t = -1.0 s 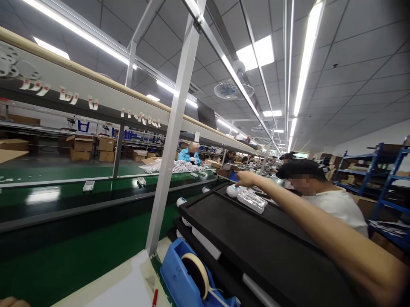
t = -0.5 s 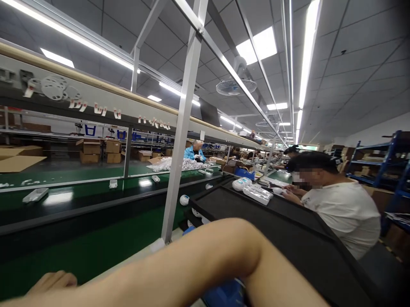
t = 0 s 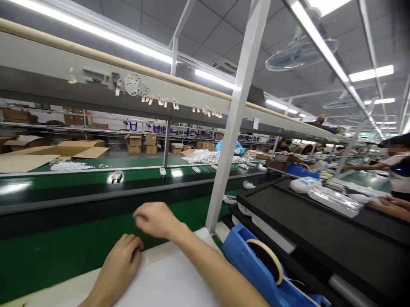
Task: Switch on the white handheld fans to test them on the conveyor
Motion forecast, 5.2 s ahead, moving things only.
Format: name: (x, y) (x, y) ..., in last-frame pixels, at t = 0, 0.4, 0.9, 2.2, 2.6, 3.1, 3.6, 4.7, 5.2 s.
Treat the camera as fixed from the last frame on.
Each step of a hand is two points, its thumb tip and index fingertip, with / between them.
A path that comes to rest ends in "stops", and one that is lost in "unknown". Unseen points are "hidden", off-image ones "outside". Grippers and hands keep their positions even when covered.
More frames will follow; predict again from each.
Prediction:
white handheld fan: (229, 200) (229, 200) (229, 200) (154, 209) (150, 222) (149, 225) (147, 226) (144, 225) (106, 232)
white handheld fan: (249, 185) (249, 185) (249, 185) (249, 185) (249, 185) (249, 185) (249, 185) (249, 185) (221, 194)
left hand: (141, 248)/(141, 249) (140, 249)/(141, 258) (137, 250)/(142, 257) (150, 238)/(138, 209) (154, 233)/(149, 209) (157, 240)/(145, 212) (156, 243)/(147, 211) (153, 240)/(143, 209) (131, 224)/(113, 214)
right hand: (135, 222)/(131, 221) (182, 199)/(186, 189) (186, 205)/(193, 191) (157, 188)/(160, 189) (154, 184)/(150, 182) (151, 188)/(144, 181) (149, 192)/(141, 181) (155, 186)/(145, 174) (177, 192)/(180, 183)

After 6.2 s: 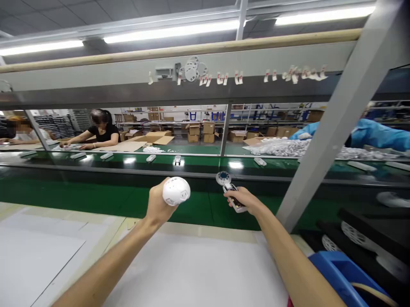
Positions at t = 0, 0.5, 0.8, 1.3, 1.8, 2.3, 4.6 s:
white handheld fan: hidden (174, 199) (172, 194) (85, 198) stops
white handheld fan: (231, 192) (215, 169) (213, 165) (207, 167) (201, 169) (199, 171) (233, 175)
right hand: (225, 192)/(227, 195) (213, 177)/(212, 159) (211, 176)/(214, 151) (206, 179)/(210, 152) (202, 182)/(207, 153) (201, 188)/(205, 155) (211, 178)/(218, 174)

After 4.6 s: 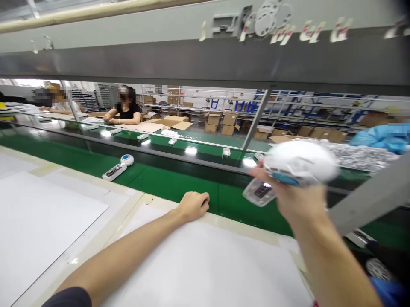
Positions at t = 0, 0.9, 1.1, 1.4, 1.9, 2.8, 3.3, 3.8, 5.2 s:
white handheld fan: (288, 171) (230, 191) (225, 193) (218, 191) (210, 186) (132, 167) stops
white handheld fan: (356, 237) (356, 237) (356, 237) (356, 237) (273, 199) (270, 163) (265, 156) (257, 159) (255, 161)
left hand: (207, 203)/(207, 202) (211, 205)/(217, 196) (213, 205)/(217, 198) (211, 203)/(212, 199) (210, 203)/(211, 200) (206, 201)/(209, 201) (206, 202)/(209, 201) (206, 202)/(212, 195) (210, 205)/(213, 198)
right hand: (249, 169)/(257, 167) (220, 192)/(220, 186) (223, 190)/(222, 185) (252, 186)/(252, 182) (269, 206)/(277, 203) (245, 176)/(247, 158) (248, 178)/(249, 151) (242, 182)/(242, 151) (246, 183)/(243, 154)

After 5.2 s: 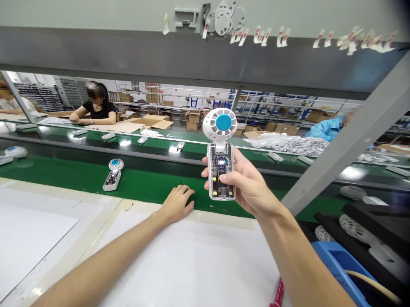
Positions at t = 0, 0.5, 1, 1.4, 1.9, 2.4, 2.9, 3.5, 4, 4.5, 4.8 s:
white handheld fan: (221, 154) (231, 177) (226, 168) (223, 170) (223, 171) (212, 161) (217, 163) (219, 166) (216, 169) (223, 179) (224, 184)
right hand: (218, 176)/(215, 149) (212, 167)/(210, 161) (204, 169)/(207, 163) (206, 169)/(205, 155) (211, 167)/(205, 155) (218, 166)/(200, 155) (217, 172)/(198, 158) (220, 170)/(205, 161) (222, 162)/(207, 161) (224, 162)/(207, 161) (223, 168)/(208, 162)

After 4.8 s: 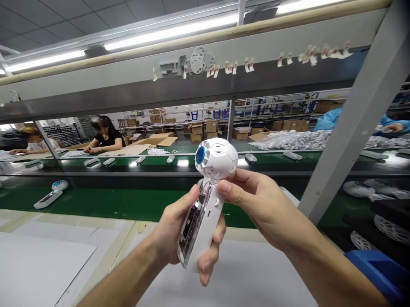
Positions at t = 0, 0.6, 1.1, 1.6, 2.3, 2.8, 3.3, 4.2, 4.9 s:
white handheld fan: (207, 201) (204, 199) (204, 200) (206, 199) (202, 178) (197, 176) hidden hidden hidden
left hand: (197, 183)/(219, 242) (203, 187)/(218, 203) (203, 186)/(219, 200) (202, 187)/(219, 217) (217, 201)/(205, 181) (211, 196)/(199, 183) (213, 201)/(203, 183) (207, 200)/(192, 177) (225, 216)/(209, 191)
right hand: (214, 184)/(205, 178) (214, 182)/(201, 171) (216, 182)/(201, 182) (216, 181)/(200, 177) (212, 195)/(199, 174) (206, 194)/(196, 173) (207, 197)/(196, 179) unknown

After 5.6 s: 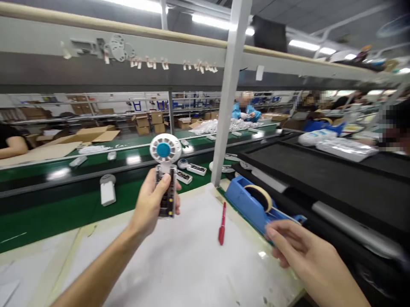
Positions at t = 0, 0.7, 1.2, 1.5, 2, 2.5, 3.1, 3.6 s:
white handheld fan: (166, 174) (163, 185) (131, 191) (105, 170) (101, 195) (88, 199) stops
white handheld fan: (108, 189) (108, 189) (108, 189) (108, 189) (108, 189) (19, 172) (108, 141) (117, 145)
white handheld fan: (182, 176) (182, 176) (182, 176) (182, 176) (133, 182) (132, 167) (138, 126) (132, 126)
small piece of masking tape: (268, 227) (181, 180) hidden hidden hidden hidden hidden hidden
left hand: (170, 176)/(168, 179) (171, 182)/(174, 184) (156, 169)/(171, 196) (131, 160)/(145, 175) (102, 190)/(95, 191) (49, 183)/(48, 187) (120, 150)/(101, 131) (124, 153)/(104, 132)
right hand: (269, 231)/(265, 234) (177, 179)/(185, 185) (166, 177)/(154, 169) (169, 166)/(165, 164) (136, 194)/(139, 189) (136, 173)/(136, 171) (150, 151)/(151, 129) (150, 152)/(150, 127)

